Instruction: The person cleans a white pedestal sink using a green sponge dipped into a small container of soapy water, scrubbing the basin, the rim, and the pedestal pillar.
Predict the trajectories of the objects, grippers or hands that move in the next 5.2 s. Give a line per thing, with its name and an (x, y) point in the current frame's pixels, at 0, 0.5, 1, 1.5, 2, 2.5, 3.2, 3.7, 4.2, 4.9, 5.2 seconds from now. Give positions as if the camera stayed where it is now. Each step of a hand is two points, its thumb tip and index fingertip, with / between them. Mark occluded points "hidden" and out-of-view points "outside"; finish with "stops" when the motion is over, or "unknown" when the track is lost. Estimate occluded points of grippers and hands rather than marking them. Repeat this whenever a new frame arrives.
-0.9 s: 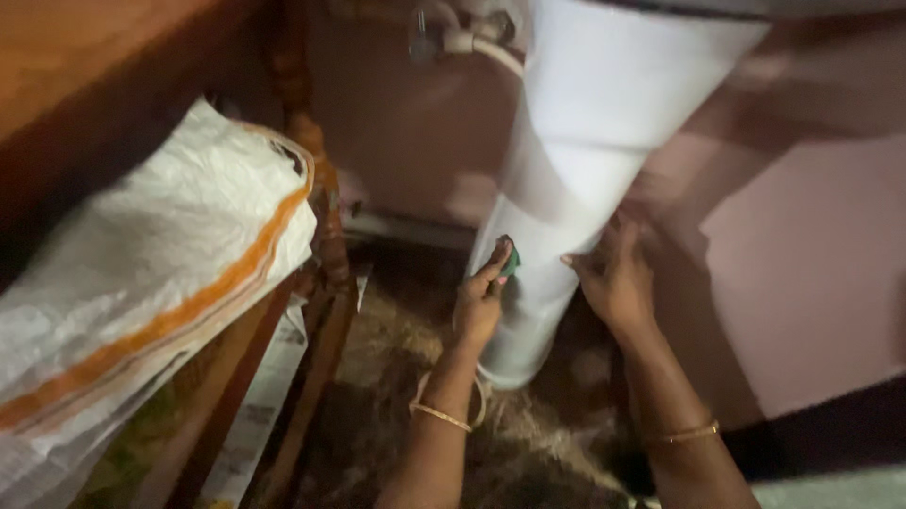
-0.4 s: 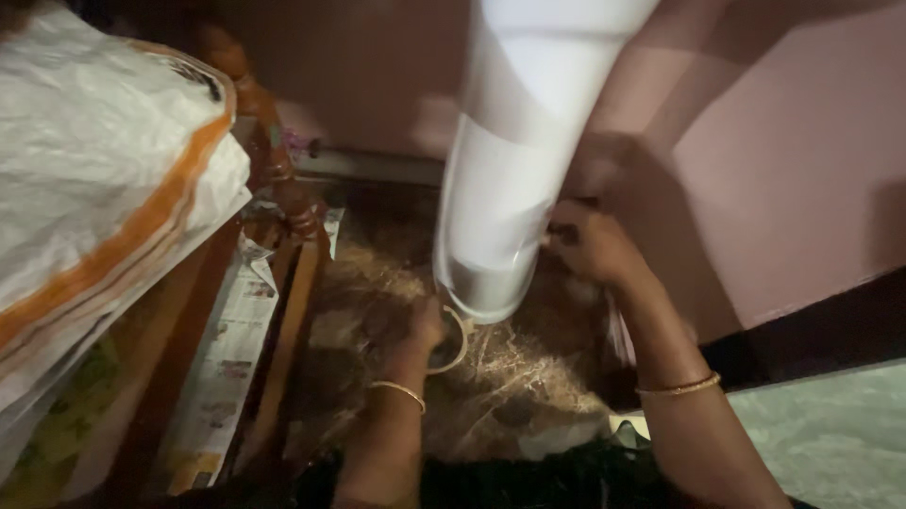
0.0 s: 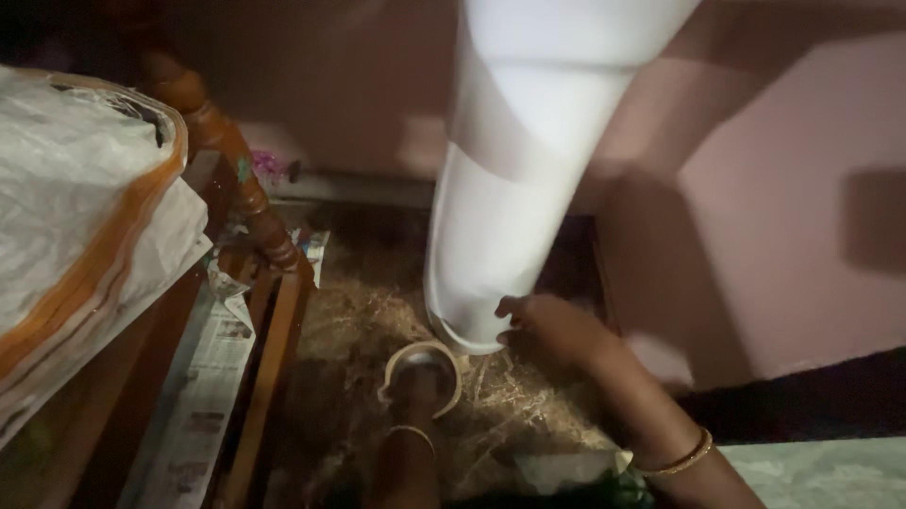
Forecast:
green sponge: hidden hidden hidden hidden hidden hidden (473, 399) (474, 389) (471, 380) (467, 387) (461, 386)
small round beige container: (422, 379) (431, 374) (432, 378) (435, 380) (435, 388) (457, 405) (472, 397) stops
left hand: (429, 381)/(425, 371) (413, 344)/(411, 336) (412, 373)/(412, 367) (412, 373)/(414, 367) (417, 383)/(411, 375) (438, 382)/(429, 381) (463, 377)/(464, 368) (455, 369)/(459, 367) (458, 381)/(456, 373) (478, 352)/(462, 352) (478, 351)/(464, 342)
right hand: (507, 339)/(502, 317) (485, 362)/(475, 354) (422, 394)/(419, 391) (422, 404)/(423, 402) (429, 425)/(431, 422) (447, 427)/(452, 423) (471, 367)/(466, 361) (468, 367)/(463, 358) (466, 374)/(460, 372) (464, 354)/(463, 344) (458, 338)/(468, 339)

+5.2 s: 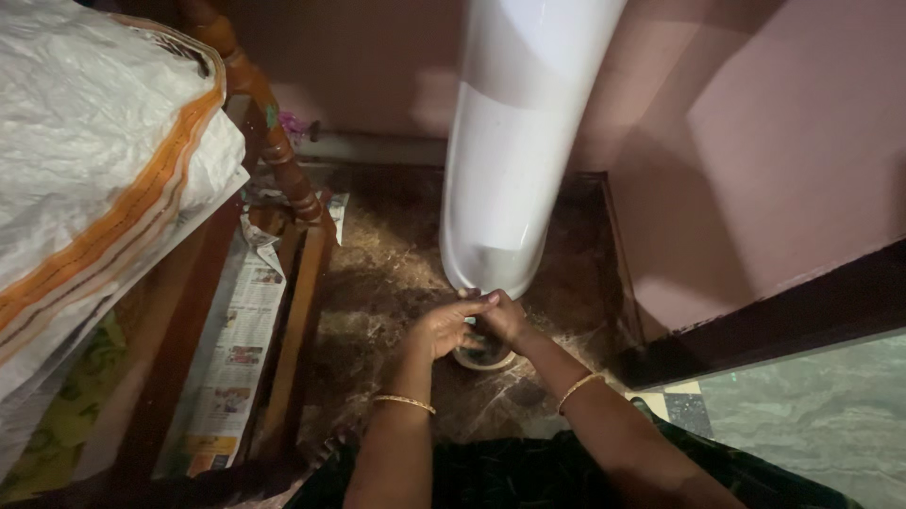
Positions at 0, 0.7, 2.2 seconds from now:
green sponge: (478, 331) (484, 352) (484, 352)
left hand: (494, 301)/(479, 300) (518, 316)/(484, 303) (515, 316)/(488, 308)

